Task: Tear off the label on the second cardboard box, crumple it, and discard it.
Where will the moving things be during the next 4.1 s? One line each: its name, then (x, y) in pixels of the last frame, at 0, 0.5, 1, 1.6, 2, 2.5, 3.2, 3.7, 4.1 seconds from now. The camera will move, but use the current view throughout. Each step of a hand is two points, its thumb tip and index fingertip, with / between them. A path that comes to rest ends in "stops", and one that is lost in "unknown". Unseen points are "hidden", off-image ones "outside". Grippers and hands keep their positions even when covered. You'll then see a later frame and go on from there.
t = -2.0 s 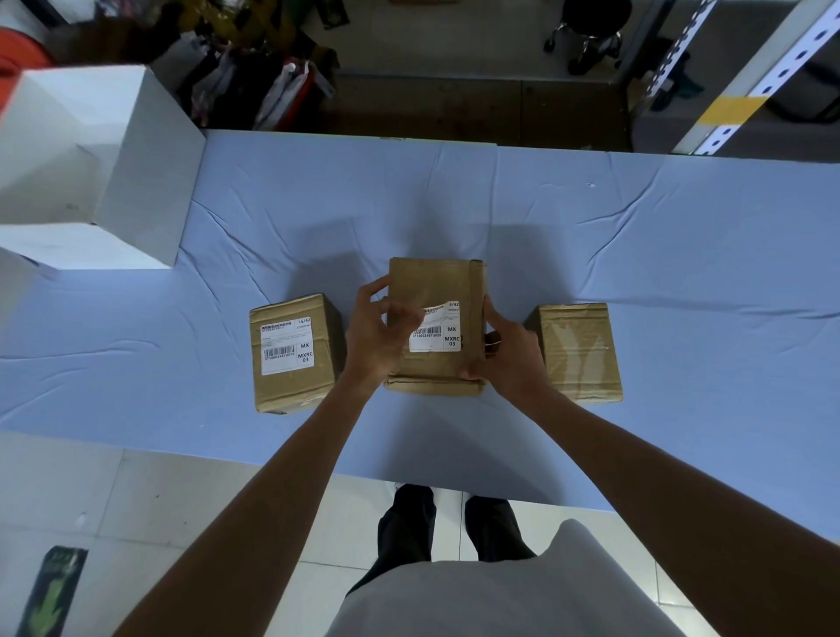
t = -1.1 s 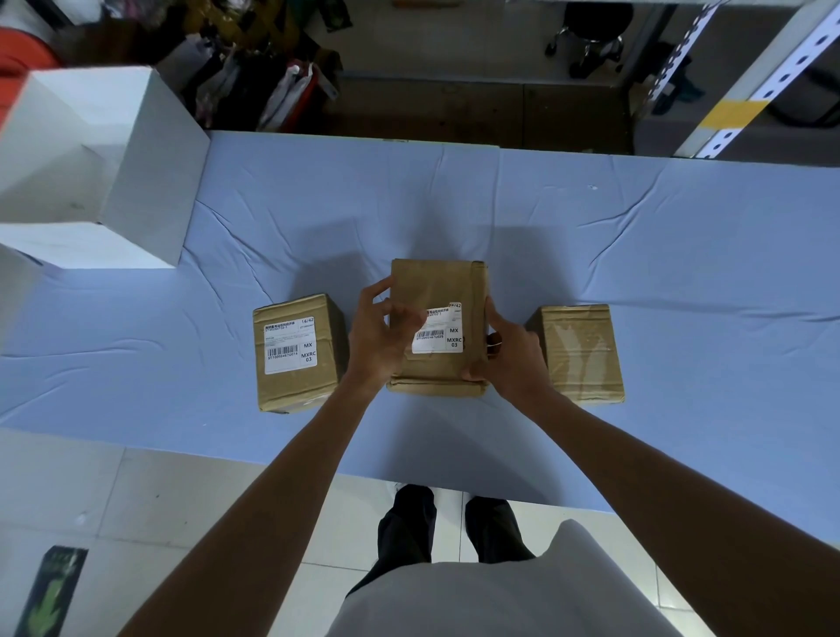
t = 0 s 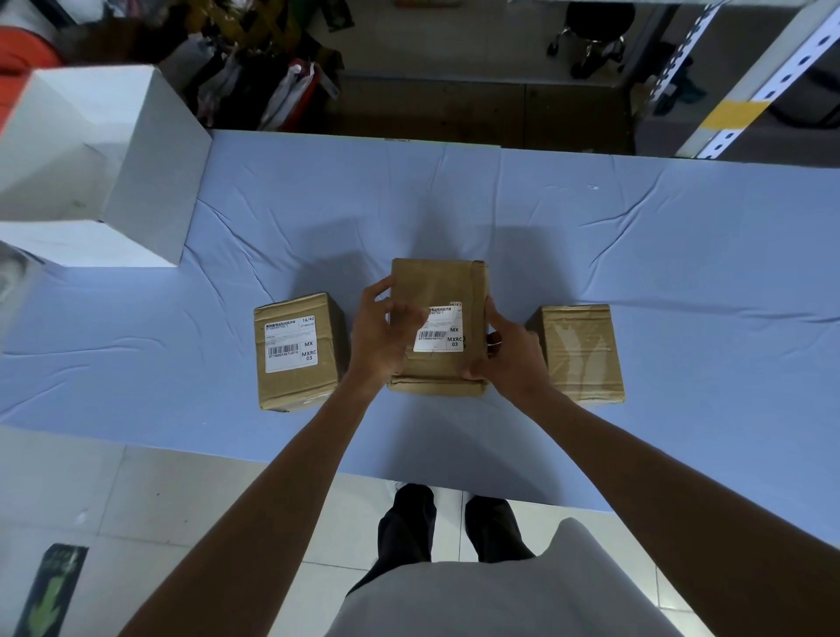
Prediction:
white shipping label: (440, 328) (440, 324) (440, 323) (437, 329) (417, 306) (408, 270) (404, 275) (383, 263) (398, 260)
left hand: (428, 313)/(409, 301) (427, 307)/(410, 298) (422, 304)/(420, 313) (425, 305)/(422, 319) (400, 291)/(399, 296) (410, 317)/(396, 277) (401, 311)/(389, 283) (434, 334)/(393, 275) (442, 331)/(409, 274)

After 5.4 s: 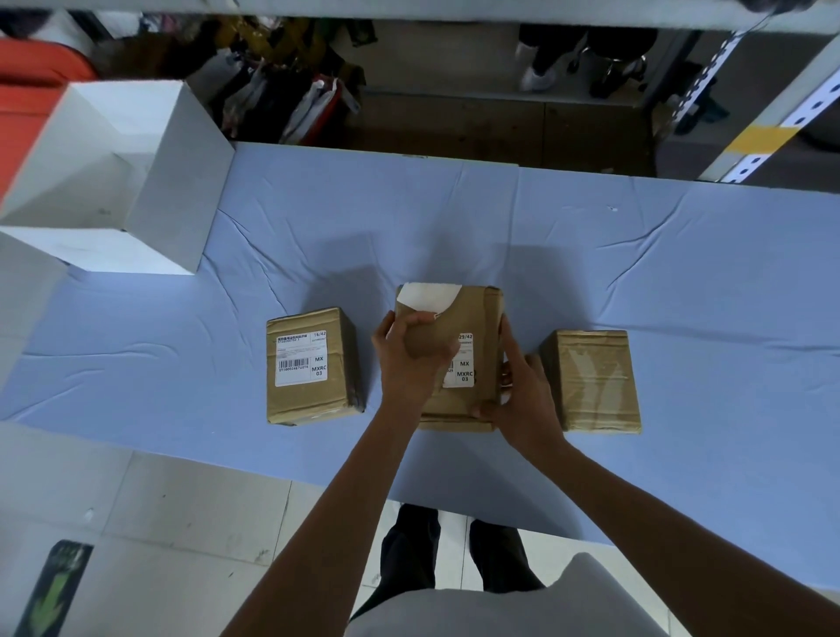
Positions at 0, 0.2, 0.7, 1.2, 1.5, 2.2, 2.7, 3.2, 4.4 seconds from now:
white shipping label: (428, 297) (427, 297) (431, 281) (443, 287) (420, 271) (411, 279) (434, 303) (416, 300) (389, 286)
left hand: (461, 348)/(433, 320) (446, 352)/(427, 315) (444, 342)/(429, 310) (437, 338)/(429, 314) (434, 347)/(421, 300) (426, 345)/(417, 296) (437, 355)/(442, 319) (412, 312)/(404, 307) (437, 343)/(418, 310)

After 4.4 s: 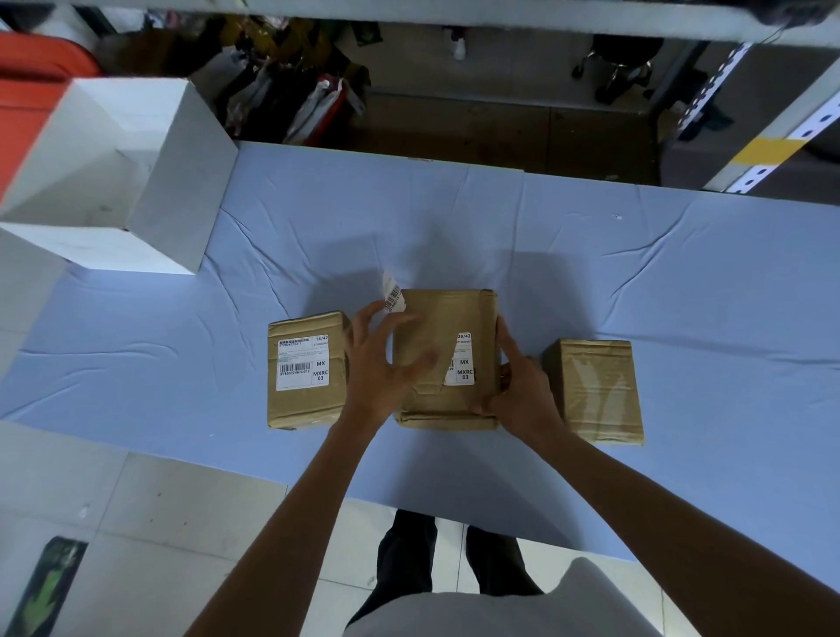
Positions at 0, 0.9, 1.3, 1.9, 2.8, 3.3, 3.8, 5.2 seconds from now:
white shipping label: (392, 293) (403, 293) (403, 292) (404, 291) (401, 288) (400, 289) (401, 288) (410, 289)
left hand: (440, 351)/(421, 317) (475, 377)/(457, 335) (469, 376)/(461, 339) (457, 372)/(453, 331) (463, 332)/(460, 337) (459, 330)/(455, 340) (460, 337)/(457, 343) (444, 352)/(441, 351)

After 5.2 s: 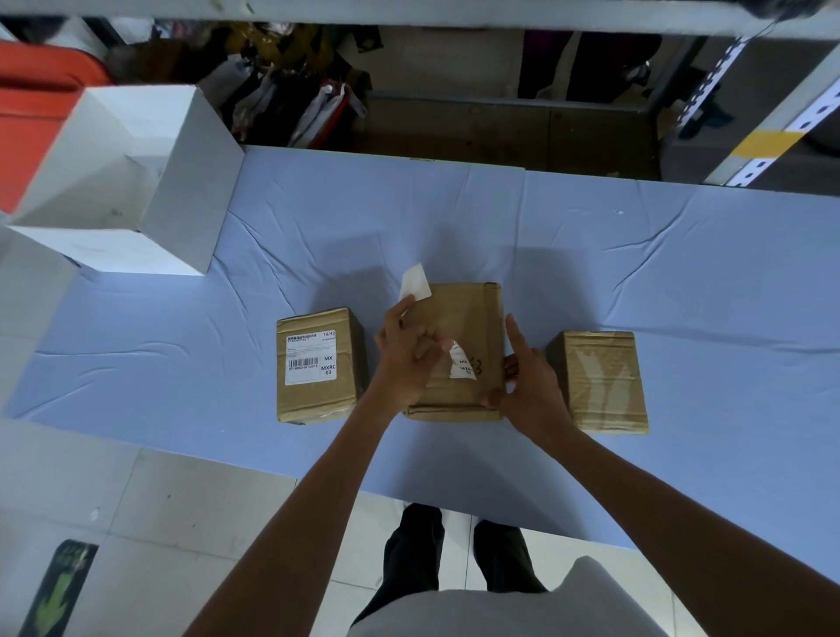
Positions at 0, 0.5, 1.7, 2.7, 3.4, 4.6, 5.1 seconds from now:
large brown cardboard box: (453, 349) (458, 352) (477, 364) (469, 372) (470, 376) stops
white shipping label: (415, 284) (425, 280) (443, 317) (441, 325) (442, 332) (424, 310) (446, 299)
left hand: (449, 344)/(447, 344) (437, 326)/(435, 311) (420, 326)/(433, 336) (418, 333)/(420, 347) (433, 352)/(442, 353) (407, 311)/(407, 311) (432, 308)/(426, 302)
right hand: (479, 396)/(514, 311) (482, 402)/(523, 325) (465, 356)/(527, 341) (474, 352)/(528, 347) (492, 342)/(521, 354) (498, 350)/(530, 355) (496, 343)/(532, 347)

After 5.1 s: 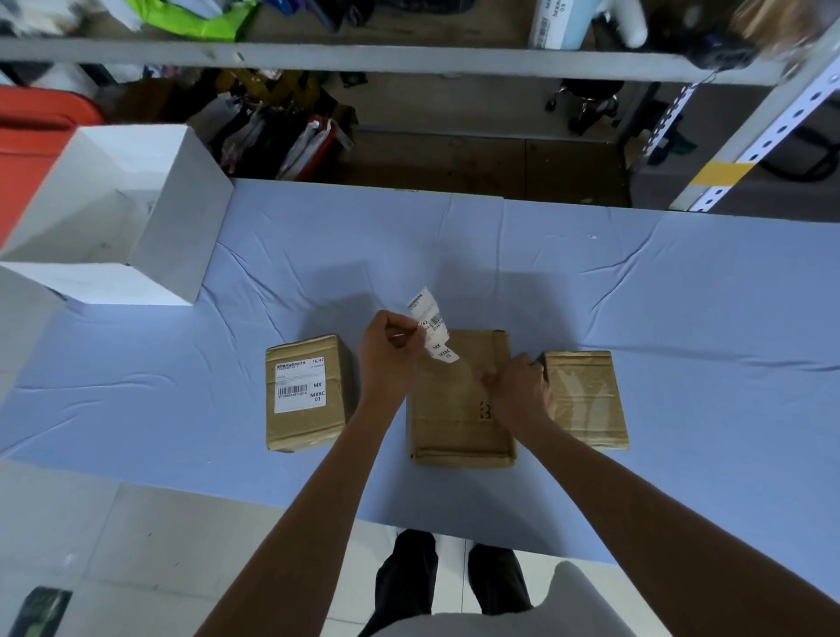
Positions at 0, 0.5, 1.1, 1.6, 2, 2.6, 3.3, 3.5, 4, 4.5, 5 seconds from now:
white shipping label: (430, 324) (435, 333) (448, 337) (441, 330) (445, 326) (434, 324) (412, 325) (414, 314) (357, 325) (199, 336) (137, 298)
left hand: (417, 334)/(412, 328) (432, 346)/(425, 329) (452, 340)/(446, 338) (439, 332)/(442, 330) (442, 317)/(446, 319) (427, 326)/(433, 320) (404, 330)/(418, 326) (409, 307)/(402, 299) (349, 324)/(354, 323) (210, 342)/(195, 340) (148, 293)/(132, 293)
right hand: (480, 365)/(515, 368) (444, 346)/(444, 332) (452, 337)/(453, 337) (443, 327)/(451, 326) (447, 317)/(445, 314) (434, 321)/(437, 311) (418, 315)/(418, 315) (418, 301)/(420, 282) (353, 323)/(359, 312) (205, 335)/(197, 330) (168, 293)/(164, 284)

